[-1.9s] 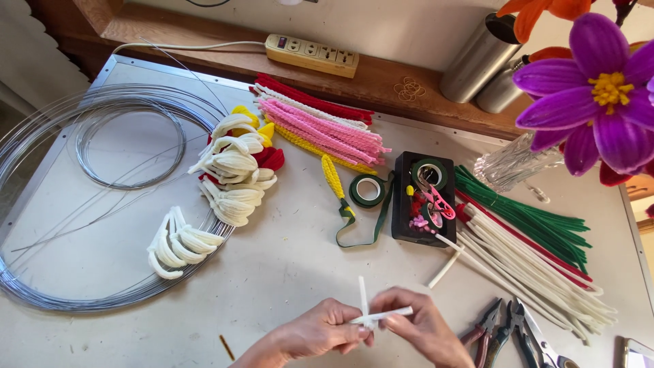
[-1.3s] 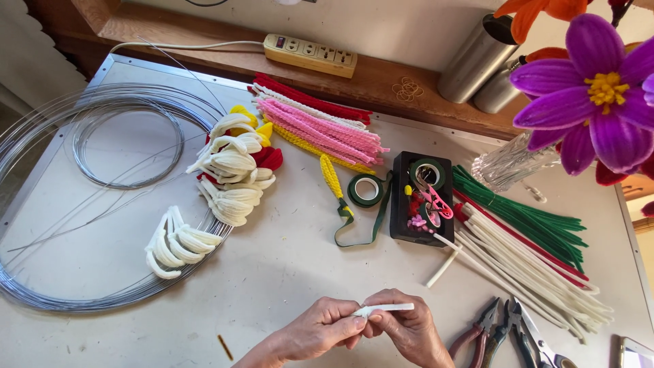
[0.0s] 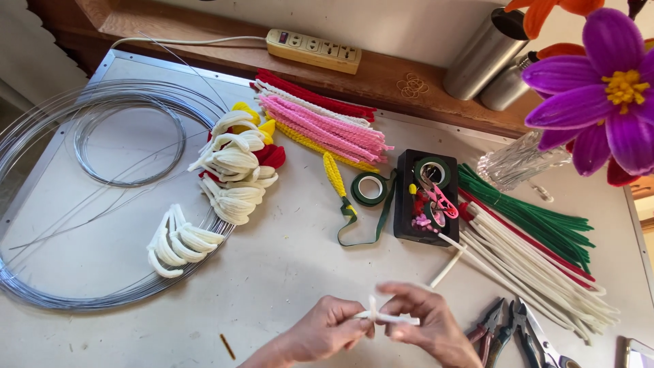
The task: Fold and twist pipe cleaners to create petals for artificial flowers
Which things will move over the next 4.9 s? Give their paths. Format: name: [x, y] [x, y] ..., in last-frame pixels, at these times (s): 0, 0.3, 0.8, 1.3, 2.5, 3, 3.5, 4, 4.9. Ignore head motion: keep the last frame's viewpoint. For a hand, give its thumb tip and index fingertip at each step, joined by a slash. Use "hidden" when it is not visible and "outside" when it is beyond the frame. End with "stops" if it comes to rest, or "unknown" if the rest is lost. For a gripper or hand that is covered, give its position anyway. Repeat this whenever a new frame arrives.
white pipe cleaner petal: [372, 316] [375, 334] [368, 306] [362, 314] [365, 309] [373, 327] [369, 303] [361, 312] [358, 312]
left hand: [367, 324]/[360, 340] [373, 343]/[369, 361] [365, 313]/[352, 328] [364, 317]/[358, 336] [364, 319]/[356, 334] [365, 337]/[364, 353] [344, 311]/[352, 314] [364, 318]/[358, 337] [358, 324]/[342, 334]
right hand: [386, 330]/[380, 296] [382, 337]/[369, 318] [374, 308]/[370, 316] [369, 327]/[366, 306] [393, 298]/[380, 308] [374, 330]/[364, 321] [370, 307]/[371, 314] [371, 332]/[376, 285] [365, 313]/[369, 309]

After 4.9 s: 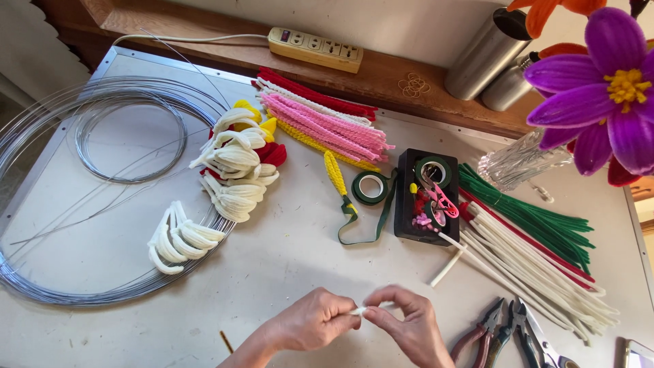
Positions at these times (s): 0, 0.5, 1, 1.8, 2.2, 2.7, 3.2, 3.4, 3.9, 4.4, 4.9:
white pipe cleaner petal: [359, 311] [355, 314] [358, 321] [342, 260] [372, 291] [368, 285] [375, 291] [371, 299] [370, 290] stops
left hand: [358, 323]/[343, 332] [362, 321]/[357, 338] [359, 331]/[344, 341] [354, 279]/[362, 274] [374, 304]/[368, 318] [371, 303]/[373, 310] [372, 304]/[373, 316] [370, 302]/[370, 319] [374, 301]/[371, 306] [363, 298]/[355, 310] [367, 294]/[360, 306]
right hand: [365, 311]/[370, 308] [365, 322]/[366, 310] [362, 328]/[365, 320] [357, 291]/[360, 283] [373, 295]/[370, 281] [373, 294]/[374, 297] [366, 297]/[366, 293] [362, 297]/[367, 308] [373, 293]/[377, 268] [365, 295]/[365, 301] [367, 292]/[366, 300]

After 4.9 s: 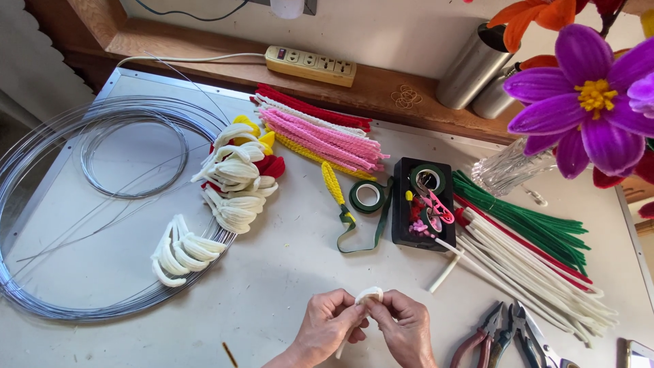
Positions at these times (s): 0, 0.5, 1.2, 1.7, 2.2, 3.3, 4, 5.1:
white pipe cleaner petal: [369, 296] [361, 295] [375, 311] [372, 319] [376, 321] [385, 331] [389, 321] [159, 265]
left hand: [367, 304]/[361, 316] [366, 304]/[363, 316] [378, 326]/[378, 342] [378, 327]/[380, 345] [381, 335]/[388, 344] [383, 359]/[384, 360] [379, 349]/[377, 351] [143, 262]/[159, 254]
right hand: [368, 302]/[367, 310] [368, 304]/[369, 312] [363, 313]/[361, 305] [371, 306]/[374, 295] [384, 313]/[381, 301] [383, 311]/[378, 304] [380, 311]/[381, 287] [391, 282]/[387, 266]

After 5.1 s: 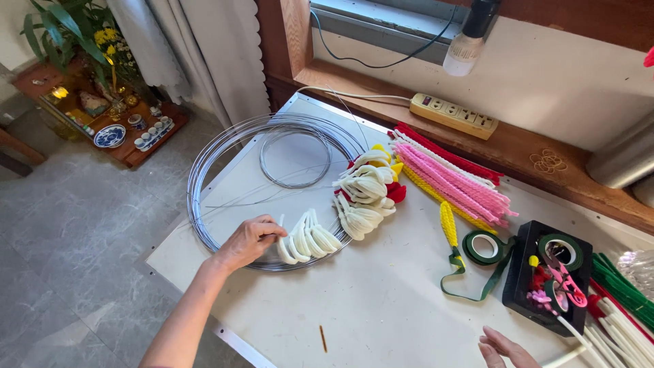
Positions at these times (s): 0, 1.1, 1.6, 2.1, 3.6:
stack of white pipe cleaner petals: [311, 239] [316, 244] [335, 232] [335, 240] [336, 233]
left hand: [274, 237]/[286, 235] [296, 231]/[317, 231] [331, 237]/[338, 224] [329, 230]/[332, 225] [435, 306]/[435, 294]

